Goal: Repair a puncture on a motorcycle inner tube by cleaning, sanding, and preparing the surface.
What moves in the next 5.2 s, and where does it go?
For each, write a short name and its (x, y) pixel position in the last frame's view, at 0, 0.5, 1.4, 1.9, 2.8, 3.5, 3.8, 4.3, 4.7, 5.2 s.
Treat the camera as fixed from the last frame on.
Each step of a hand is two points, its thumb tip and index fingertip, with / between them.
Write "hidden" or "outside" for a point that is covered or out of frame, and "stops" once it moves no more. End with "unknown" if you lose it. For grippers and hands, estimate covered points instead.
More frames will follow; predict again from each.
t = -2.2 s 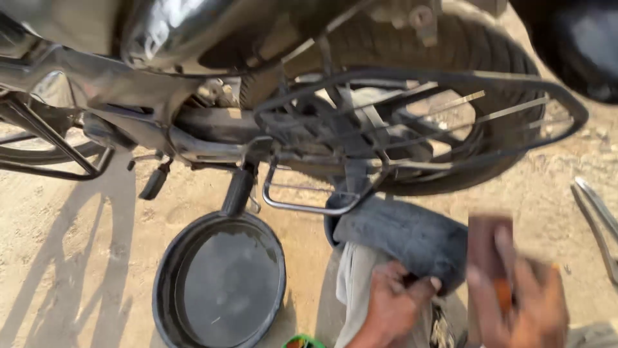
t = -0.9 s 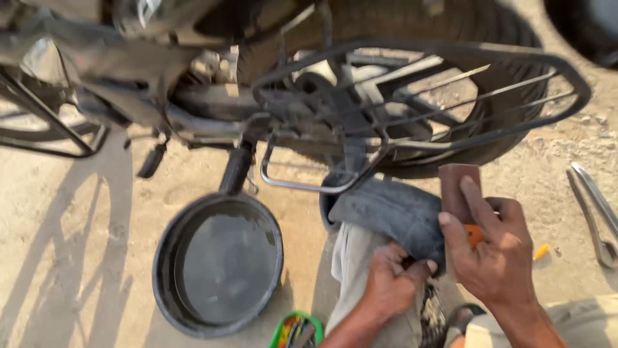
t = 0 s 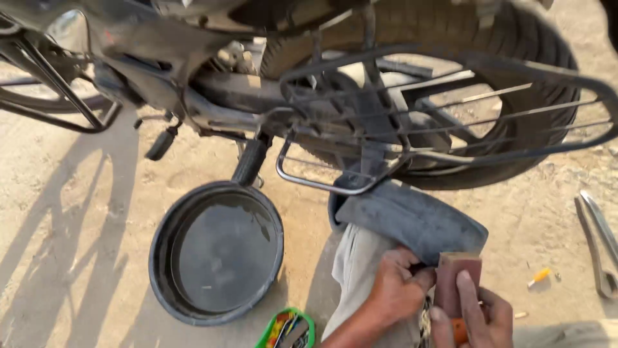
sandpaper-wrapped wooden block: (457, 300) (470, 244) (486, 263) (505, 254) (456, 295) (467, 288) (503, 262) (461, 279) (458, 280) (438, 236)
black rubber inner tube: (408, 218) (401, 215) (406, 215) (414, 225) (407, 218) (402, 216) (409, 227) (397, 218) (394, 227) (387, 222)
left hand: (437, 275)/(444, 269) (441, 270)/(447, 270) (434, 271)/(437, 250) (435, 268)/(439, 261) (429, 271)/(436, 261) (424, 270)/(431, 257) (425, 274)/(431, 259) (422, 275)/(427, 266) (420, 283)/(426, 274) (421, 286)/(431, 276)
right hand: (451, 298)/(476, 271) (458, 256)/(482, 224) (475, 265)/(504, 232) (469, 254)/(500, 228) (443, 302)/(462, 274) (458, 303)/(469, 271) (485, 271)/(514, 241) (453, 290)/(465, 260) (448, 295)/(460, 264) (426, 252)/(436, 216)

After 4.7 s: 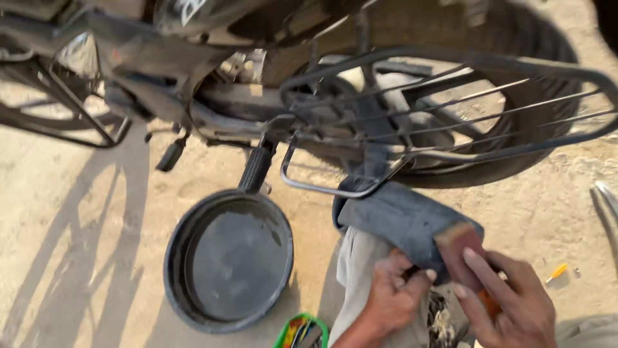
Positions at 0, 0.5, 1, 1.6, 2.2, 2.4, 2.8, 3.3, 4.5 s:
sandpaper-wrapped wooden block: (471, 271) (451, 226) (480, 228) (463, 276) (474, 230) (468, 268) (462, 265) (476, 225) (475, 238)
left hand: (432, 273)/(438, 265) (433, 276)/(443, 267) (428, 270)/(438, 258) (424, 267)/(430, 257) (429, 270)/(438, 260) (424, 274)/(433, 265) (429, 280)/(436, 272) (443, 277)/(452, 272) (441, 272)/(450, 261)
right hand: (461, 286)/(474, 255) (438, 242)/(448, 206) (464, 243)/(484, 207) (453, 292)/(452, 285) (460, 248)/(478, 212) (460, 274)/(473, 241) (452, 281)/(469, 247) (453, 248)/(473, 215) (458, 257)/(485, 227)

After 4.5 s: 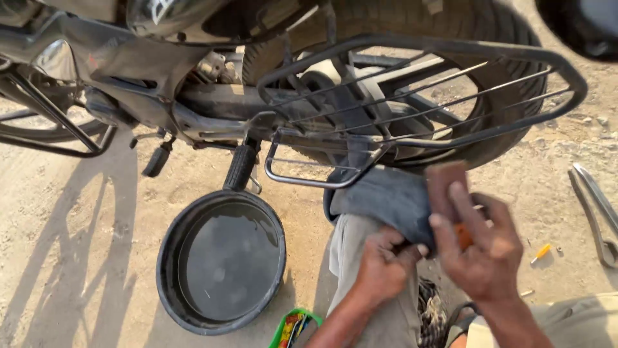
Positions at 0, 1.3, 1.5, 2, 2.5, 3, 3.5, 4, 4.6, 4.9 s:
sandpaper-wrapped wooden block: (452, 211) (466, 248) (433, 226) (463, 201) (450, 260) (443, 240) (464, 205) (458, 255) (435, 222) (448, 253)
left hand: (426, 247)/(432, 236) (418, 254)/(423, 237) (420, 256)/(428, 244) (418, 253)/(430, 243) (419, 254)/(425, 241) (419, 261)/(428, 247) (423, 257)/(427, 246) (417, 257)/(420, 244) (419, 262)/(426, 251) (419, 270)/(423, 255)
right hand: (440, 231)/(459, 199) (447, 260)/(459, 233) (422, 234)/(434, 201) (445, 218)/(462, 188) (442, 261)/(453, 240) (431, 241)/(443, 210) (451, 223)/(469, 193) (438, 266)/(453, 240) (429, 234)/(440, 200) (437, 263)/(445, 233)

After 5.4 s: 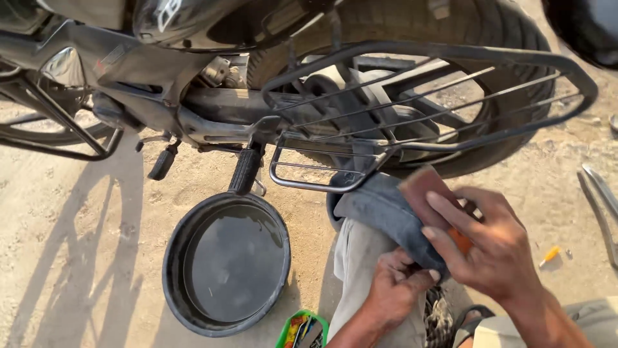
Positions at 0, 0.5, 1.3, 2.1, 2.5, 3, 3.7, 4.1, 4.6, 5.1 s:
sandpaper-wrapped wooden block: (439, 213) (470, 233) (478, 233) (469, 233) (481, 221) (473, 258) (467, 272) (461, 277) (490, 242) (494, 252)
black rubber inner tube: (384, 210) (395, 213) (398, 215) (396, 221) (403, 217) (399, 217) (409, 215) (408, 209) (408, 211) (411, 205)
left hand: (433, 280)/(441, 267) (430, 271)/(433, 255) (425, 265)/(429, 250) (428, 275)/(436, 253) (428, 271)/(435, 253) (416, 243)/(425, 250) (432, 243)/(446, 251) (425, 234)/(443, 237) (432, 226)/(439, 239) (428, 228)/(444, 232)
right hand: (435, 231)/(442, 196) (460, 258)/(468, 223) (457, 259)/(467, 227) (457, 262)/(463, 228) (457, 240)/(472, 202) (467, 265)/(486, 228) (449, 273)/(468, 240) (445, 282)/(469, 250) (471, 245)/(500, 217) (467, 254)/(494, 227)

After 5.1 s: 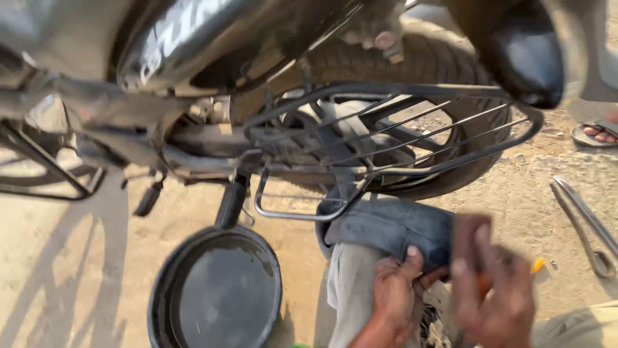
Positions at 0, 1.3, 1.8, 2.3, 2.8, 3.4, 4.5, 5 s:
sandpaper-wrapped wooden block: (471, 265) (451, 268) (456, 256) (492, 245) (486, 282) (470, 258) (496, 302) (475, 270)
black rubber inner tube: (391, 225) (386, 227) (386, 235) (396, 239) (407, 237) (404, 238) (423, 240) (413, 236)
left hand: (409, 247)/(424, 249) (418, 257)/(432, 274) (419, 256)/(435, 265) (390, 256)/(410, 255) (440, 296)/(434, 271) (455, 301)/(458, 282) (465, 308)/(473, 290) (465, 305)/(474, 293)
right hand: (447, 269)/(468, 241) (436, 279)/(448, 247) (444, 260)/(458, 231) (484, 246)/(503, 212) (486, 293)/(496, 264) (455, 283)/(465, 246) (493, 311)/(500, 292) (476, 287)/(484, 253)

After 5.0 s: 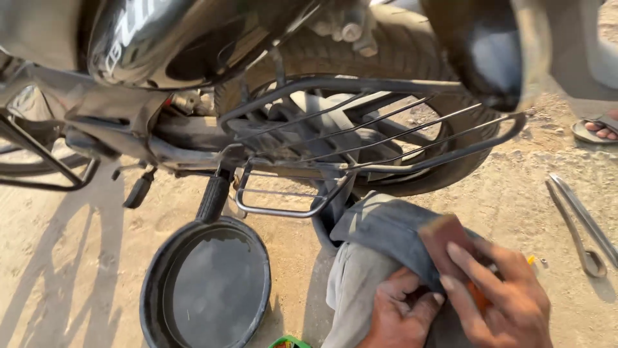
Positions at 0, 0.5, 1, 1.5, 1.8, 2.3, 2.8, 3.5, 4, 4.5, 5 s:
sandpaper-wrapped wooden block: (458, 264) (486, 231) (454, 275) (446, 279) (456, 301) (447, 278) (431, 240) (444, 267) (445, 247) (493, 270) (471, 318)
black rubber inner tube: (394, 229) (401, 236) (378, 236) (382, 234) (387, 237) (382, 240) (376, 237) (378, 236) (380, 238) (399, 242) (396, 247)
left hand: (442, 300)/(452, 288) (428, 298)/(436, 270) (413, 287)/(412, 266) (419, 300)/(423, 277) (416, 301)/(420, 281) (426, 297)/(429, 281) (429, 298)/(432, 277) (431, 299)/(432, 276) (435, 297)/(436, 289) (432, 292)/(436, 273) (432, 312)/(434, 291)
right hand: (458, 281)/(467, 247) (458, 245)/(477, 215) (457, 287)/(465, 260) (437, 298)/(448, 267) (464, 308)/(470, 287) (440, 293)/(447, 267) (425, 266)/(432, 233) (442, 286)/(451, 255) (439, 275)/(450, 243) (465, 290)/(471, 282) (465, 332)/(479, 308)

